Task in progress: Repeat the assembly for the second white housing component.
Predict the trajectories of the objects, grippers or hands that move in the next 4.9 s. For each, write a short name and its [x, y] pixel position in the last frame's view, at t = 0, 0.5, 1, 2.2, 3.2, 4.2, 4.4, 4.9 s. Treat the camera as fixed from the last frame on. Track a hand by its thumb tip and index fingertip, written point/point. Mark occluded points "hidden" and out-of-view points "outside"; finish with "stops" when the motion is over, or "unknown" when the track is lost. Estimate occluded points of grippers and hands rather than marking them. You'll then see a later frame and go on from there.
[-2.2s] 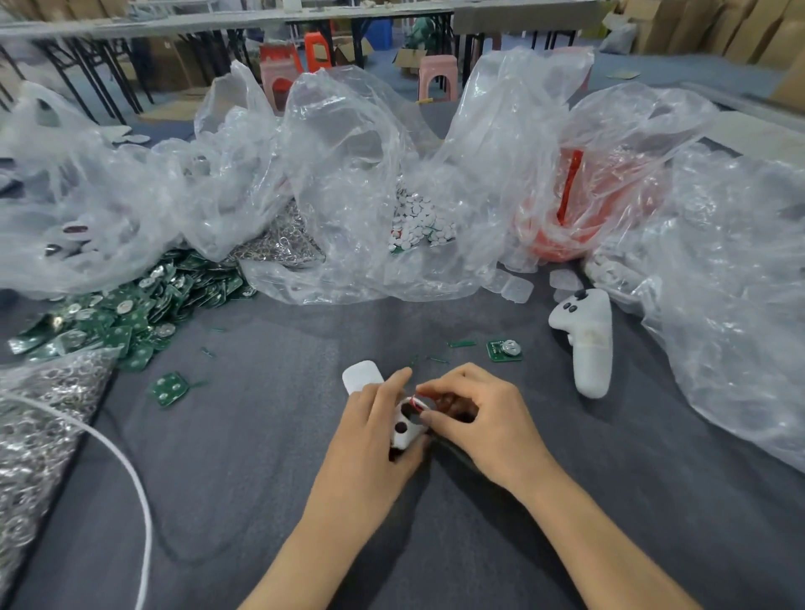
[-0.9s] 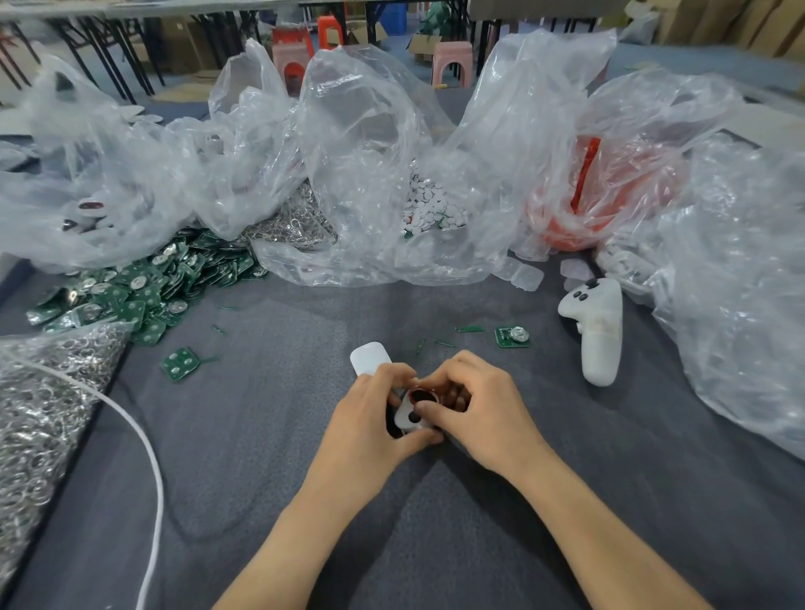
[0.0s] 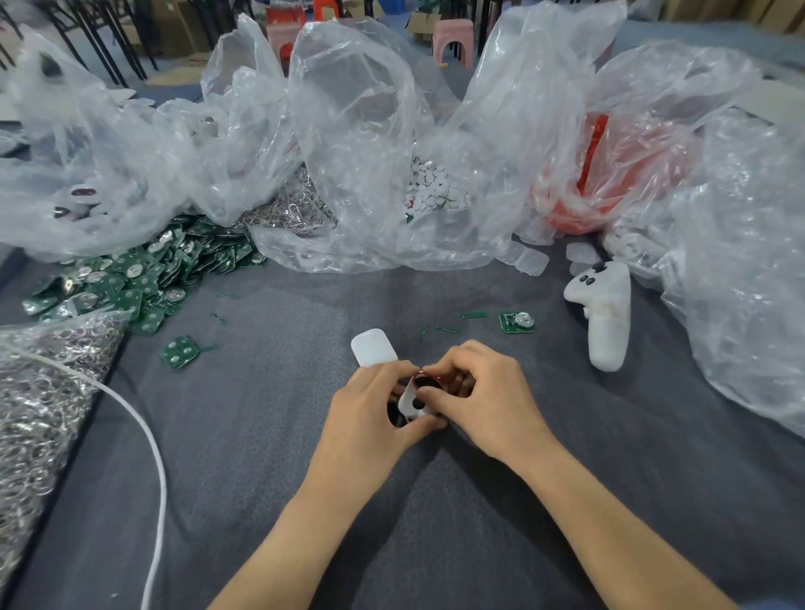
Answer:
white housing shell with oval window: [415, 399] [416, 399] [415, 397] [416, 397] [422, 382] [539, 357] [518, 337] [516, 341]
large clear plastic bag of black inserts: [745, 264] [745, 264] [745, 264] [745, 264] [745, 264] [745, 264] outside outside
left hand: [443, 420]/[425, 372] [440, 421]/[424, 373] [443, 416]/[427, 357] [442, 414]/[425, 380] [449, 404]/[432, 366] [558, 363]/[556, 324] [540, 337]/[538, 327] [536, 347]/[538, 333]
right hand: [418, 392]/[425, 382] [420, 391]/[427, 376] [421, 388]/[426, 371] [417, 388]/[425, 373] [436, 373]/[431, 362] [623, 322]/[611, 334] outside outside

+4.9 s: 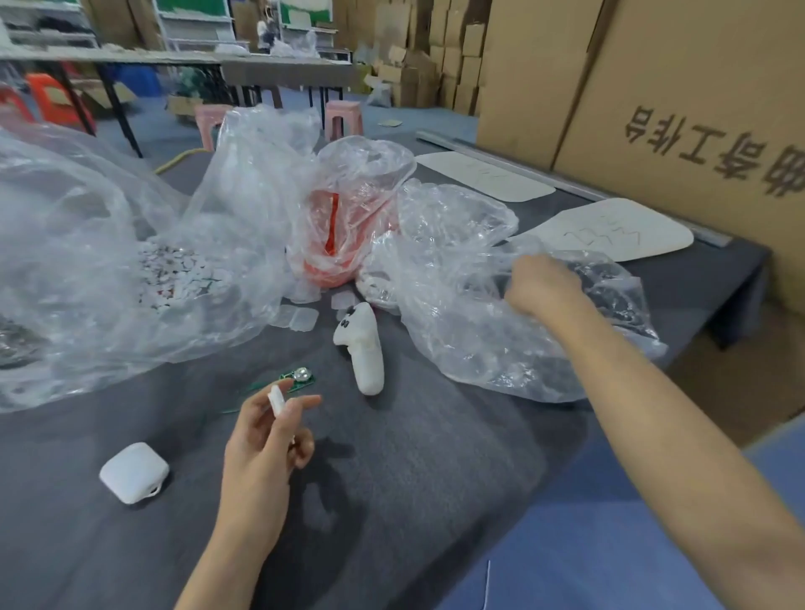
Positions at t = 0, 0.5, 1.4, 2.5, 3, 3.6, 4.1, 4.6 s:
white housing shell with oval window: [277, 401] [280, 401] [283, 401] [262, 413] [269, 417] [269, 417] [270, 424] [254, 458]
black oval insert: hidden hidden hidden [285, 407] [279, 409] [281, 409] [273, 429] [265, 447]
large clear plastic bag of black inserts: [509, 302] [514, 306] [503, 297] [408, 310] stops
left hand: [293, 400]/[298, 386] [299, 401]/[302, 383] [301, 406]/[303, 380] [266, 422]/[276, 376] [279, 417]/[268, 379] [284, 421]/[274, 379] [274, 438]/[282, 418] [257, 493]/[273, 469]
right hand: [516, 285]/[518, 287] [508, 292]/[509, 289] [540, 245]/[543, 237] [292, 405]/[295, 399] [284, 411]/[294, 388] [283, 412]/[285, 390] [304, 423]/[286, 421] [283, 445]/[275, 447]

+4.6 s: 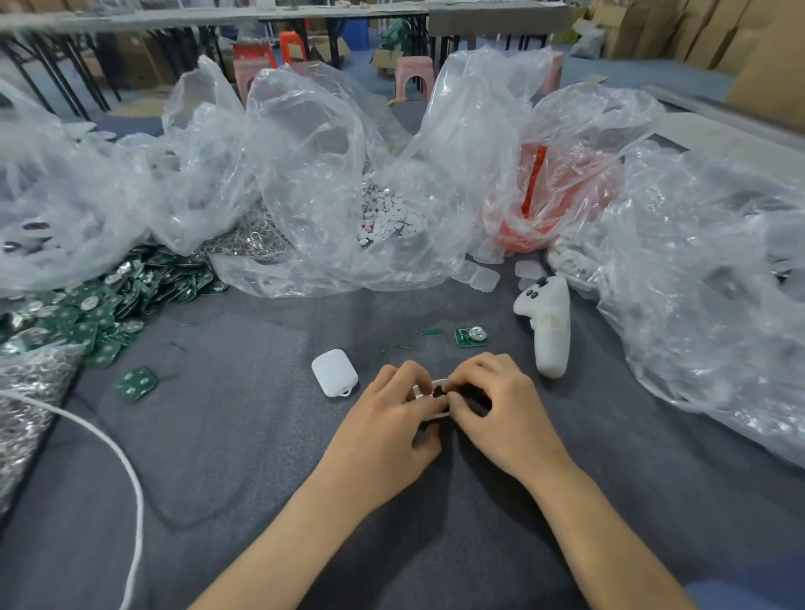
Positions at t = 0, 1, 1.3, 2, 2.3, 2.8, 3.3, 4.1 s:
white housing shell with oval window: [435, 399] [426, 378] [402, 376] [394, 352] [394, 352] [394, 352] [394, 366] [402, 373]
black oval insert: [439, 391] [431, 370] [407, 365] [402, 360] [400, 358] [397, 354] hidden hidden
small white round button: hidden hidden hidden [398, 360] [404, 362] [427, 350] [404, 368] [406, 375]
left hand: [423, 429]/[442, 414] [352, 240]/[365, 228] [388, 302]/[387, 281] [394, 363]/[393, 359] [398, 366]/[397, 362] [393, 376]/[377, 332] [410, 379]/[391, 346] [414, 383]/[397, 354]
right hand: [453, 395]/[446, 394] [452, 396]/[426, 384] [415, 380]/[411, 374] [403, 364]/[399, 355] [405, 363]/[405, 357] [424, 350]/[433, 353] [406, 364]/[408, 365] [410, 369]/[399, 355]

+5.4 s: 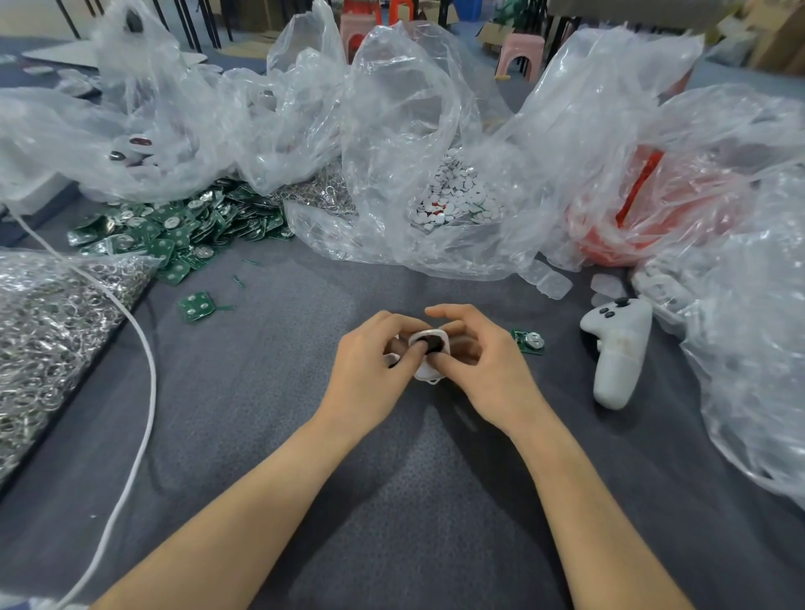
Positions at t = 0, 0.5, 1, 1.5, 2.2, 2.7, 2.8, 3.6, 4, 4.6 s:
white housing shell with oval window: [429, 355] [421, 350] [417, 346] [422, 352] [440, 372] [446, 374] stops
plain white housing cover: [391, 360] [391, 360] [391, 360] [391, 360] [420, 325] [428, 320] stops
black oval insert: [429, 343] [419, 335] [408, 334] [415, 341] [433, 370] [433, 376] [433, 376] [445, 374] stops
translucent silicone pad: hidden hidden hidden hidden [553, 285] [553, 285] [553, 285] [500, 311] [470, 326] [456, 345]
left hand: [424, 343]/[433, 334] [423, 338]/[430, 333] [412, 329]/[412, 334] [419, 334]/[417, 339] [426, 348]/[419, 341] [455, 390]/[444, 377] [455, 390]/[443, 377] [454, 390]/[439, 364] [423, 335]/[423, 308] [437, 353]/[444, 342]
right hand: [428, 357]/[422, 313] [422, 349]/[421, 312] [421, 355]/[425, 309] [427, 354]/[433, 324] [455, 368]/[440, 360] [452, 364]/[450, 351] [455, 365]/[451, 353] [552, 277]/[542, 273] [472, 312]/[463, 305] [453, 337]/[462, 331]

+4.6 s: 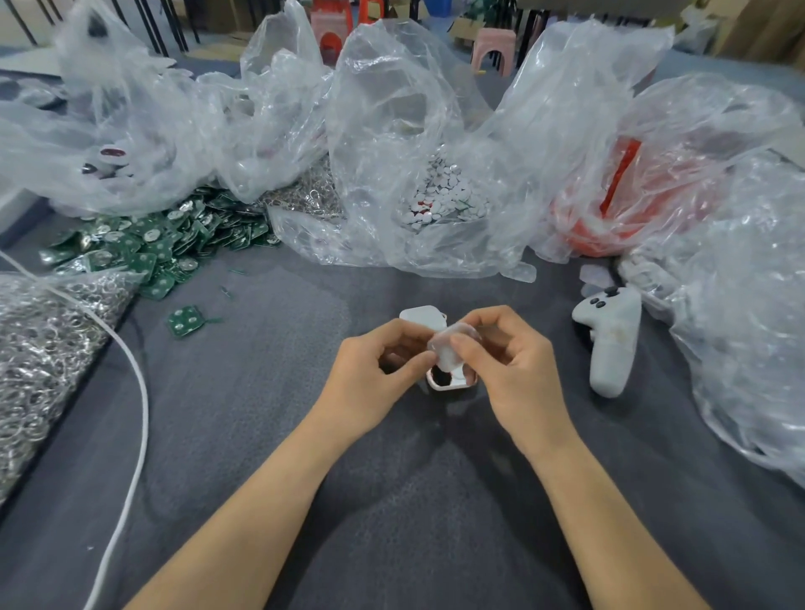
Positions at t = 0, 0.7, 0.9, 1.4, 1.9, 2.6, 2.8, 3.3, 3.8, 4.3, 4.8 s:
white housing shell with oval window: [450, 376] [450, 376] [450, 376] [450, 376] [450, 374] [447, 372] [447, 372] [447, 372] [449, 372] [424, 372] [404, 381]
black oval insert: [440, 376] [440, 376] [440, 376] [440, 376] [438, 372] [437, 373] [437, 373] [430, 373] [423, 373] [416, 373] [394, 382]
translucent silicone pad: [453, 345] [458, 338] [456, 357] [437, 345] [450, 371] [447, 371] [447, 371] [447, 371] [449, 371] [424, 371] [405, 382]
green circuit board with coin battery: [186, 321] [186, 321] [186, 321] [186, 321] [186, 321] [186, 321] [186, 321] [186, 321] [186, 321] [186, 321] [199, 306]
left hand: [433, 354]/[441, 342] [428, 359]/[431, 325] [429, 355]/[432, 312] [417, 344]/[415, 345] [443, 389]/[440, 333] [444, 392]/[443, 329] [445, 390]/[441, 345] [446, 390]/[433, 372] [445, 392]/[434, 376] [322, 325]/[305, 305] [186, 296]/[195, 302]
right hand: [449, 336]/[458, 330] [475, 338]/[480, 333] [468, 339]/[464, 334] [455, 350]/[454, 336] [465, 352]/[454, 347] [462, 351]/[451, 346] [461, 352]/[450, 346] [456, 357]/[450, 351] [458, 358]/[454, 341] [434, 359]/[437, 349] [425, 370]/[421, 367]

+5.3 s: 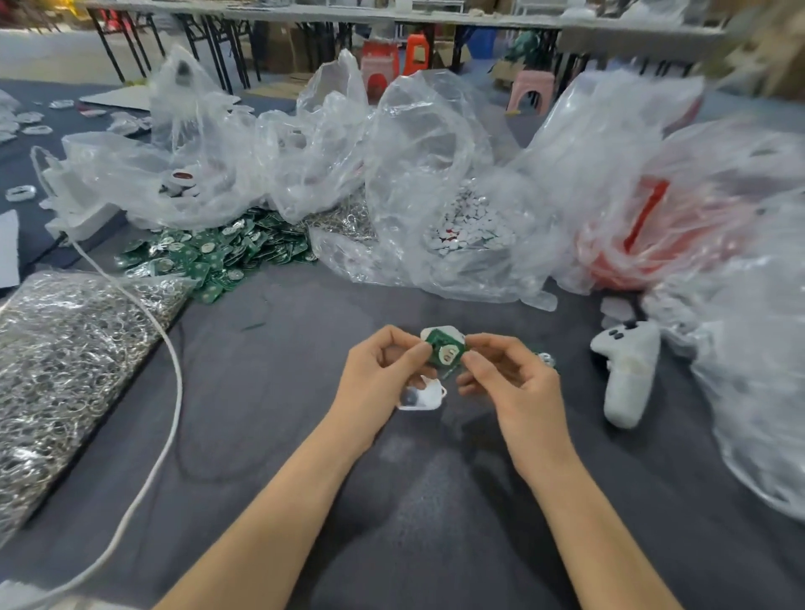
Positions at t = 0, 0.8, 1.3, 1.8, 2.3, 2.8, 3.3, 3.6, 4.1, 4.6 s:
green circuit board with coin battery: [444, 350] [444, 367] [528, 324] stops
green circuit board with coin battery: hidden hidden hidden hidden hidden [305, 308] [438, 374] [446, 360] [455, 364] [461, 371]
left hand: [425, 346]/[427, 354] [420, 357]/[424, 371] [245, 296]/[230, 270] [209, 299]/[211, 294] [221, 304]/[229, 296] [328, 311]/[311, 279] [464, 391]/[449, 311] [444, 371]/[439, 321] [435, 374]/[450, 362] [423, 356]/[419, 342]
right hand: [465, 356]/[463, 343] [458, 362]/[450, 355] [490, 352]/[503, 311] [474, 361]/[468, 348] [475, 365]/[464, 351] [472, 359]/[462, 355] [454, 373]/[449, 359] [460, 368]/[459, 354] [471, 362]/[471, 337] [473, 362]/[482, 335]

